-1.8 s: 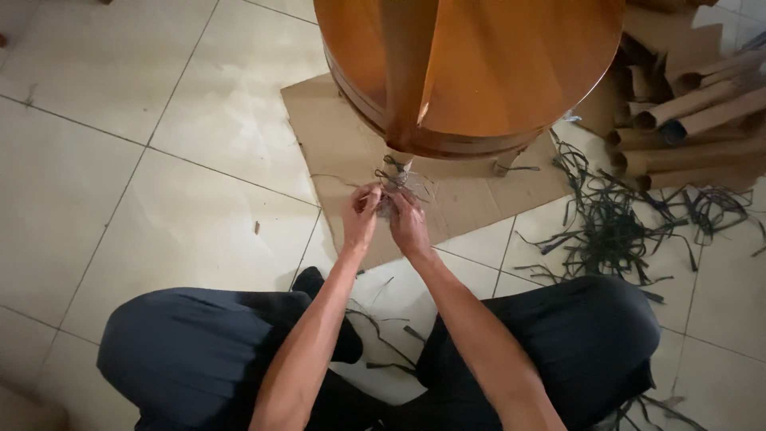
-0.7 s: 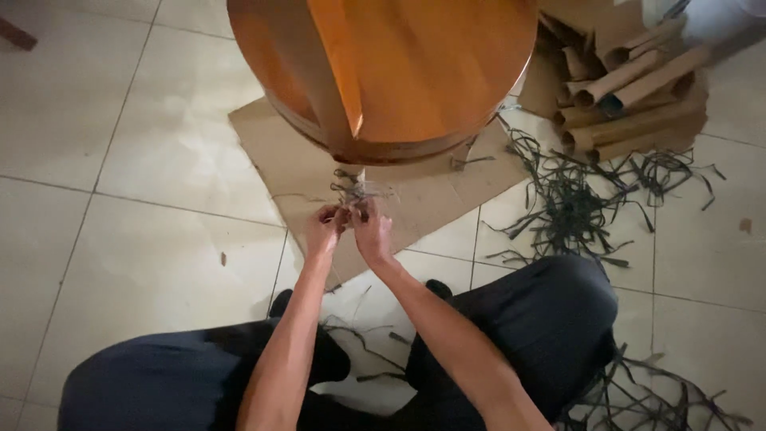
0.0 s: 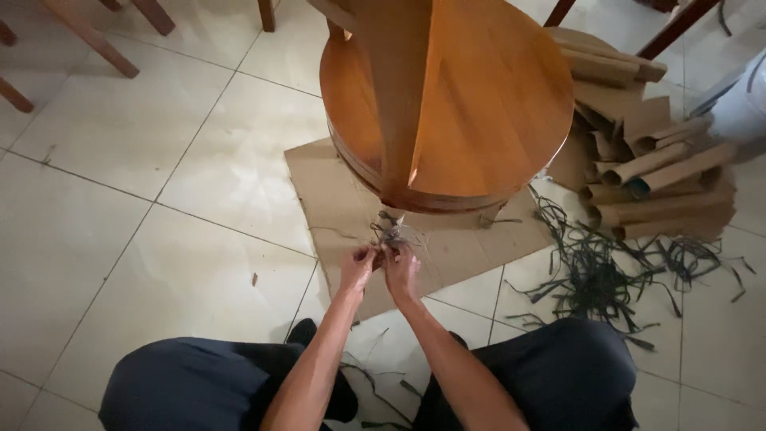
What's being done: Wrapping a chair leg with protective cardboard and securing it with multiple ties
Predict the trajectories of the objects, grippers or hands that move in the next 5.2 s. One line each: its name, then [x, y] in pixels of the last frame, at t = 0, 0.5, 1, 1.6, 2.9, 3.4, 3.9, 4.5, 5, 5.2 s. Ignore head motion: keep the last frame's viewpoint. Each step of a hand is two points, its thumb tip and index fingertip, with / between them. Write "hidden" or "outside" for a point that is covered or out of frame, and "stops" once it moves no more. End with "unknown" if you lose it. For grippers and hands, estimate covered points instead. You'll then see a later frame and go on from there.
left hand: [377, 248]/[380, 254] [374, 251]/[373, 249] [380, 252]/[377, 253] [362, 247]/[360, 248] [368, 246]/[372, 245] [372, 236]/[367, 233] [372, 240]/[366, 237] [372, 242]/[363, 233] [367, 236]/[367, 239] [365, 236]/[365, 239]
right hand: [383, 244]/[388, 246] [380, 248]/[385, 252] [382, 245]/[388, 253] [401, 247]/[402, 242] [398, 244]/[398, 247] [383, 266]/[381, 268] [380, 244]/[388, 242] [384, 251]/[397, 247] [391, 261]/[395, 253] [395, 259]/[410, 251]

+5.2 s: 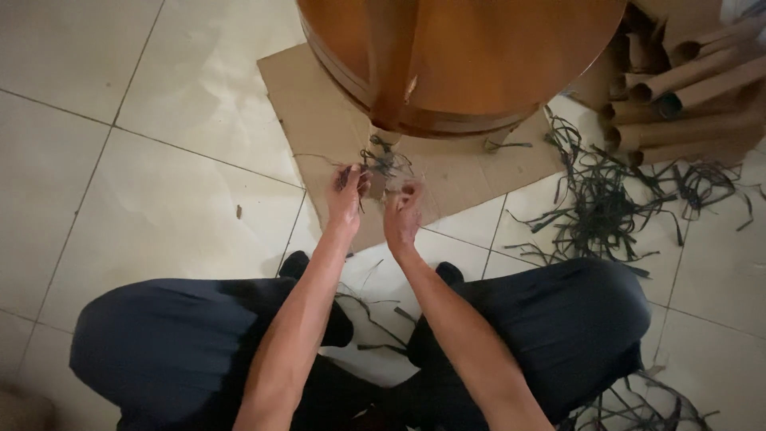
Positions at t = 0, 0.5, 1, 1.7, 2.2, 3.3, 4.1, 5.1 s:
left hand: [358, 165]/[358, 169] [359, 170]/[358, 174] [348, 164]/[349, 167] [371, 175]/[366, 179] [369, 176]/[369, 176] [374, 173]/[372, 173] [373, 179]/[369, 177] [365, 170]/[371, 179]
right hand: [391, 191]/[408, 182] [387, 184]/[398, 170] [382, 184]/[378, 187] [400, 181]/[390, 185] [381, 189]/[371, 200] [393, 179]/[390, 179] [384, 173]/[391, 176] [382, 172]/[381, 177]

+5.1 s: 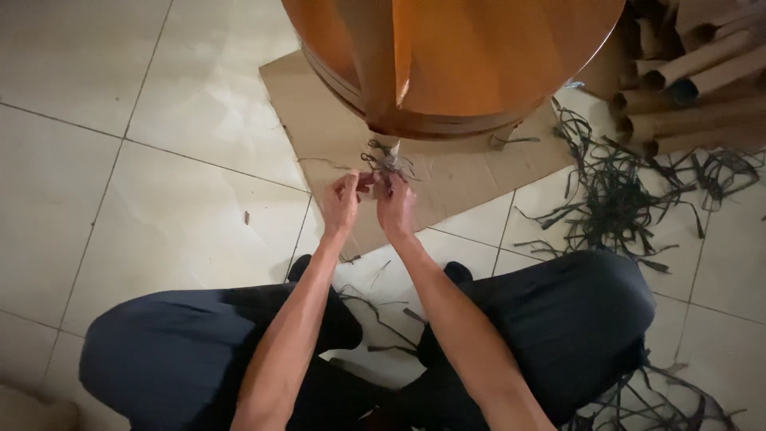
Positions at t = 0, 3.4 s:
round wooden chair: [443, 60] [381, 79]
black plastic tie string: [370, 182] [477, 219]
left hand: [360, 175]/[367, 184] [121, 3]/outside
right hand: [378, 177]/[377, 182] [599, 162]/[597, 155]

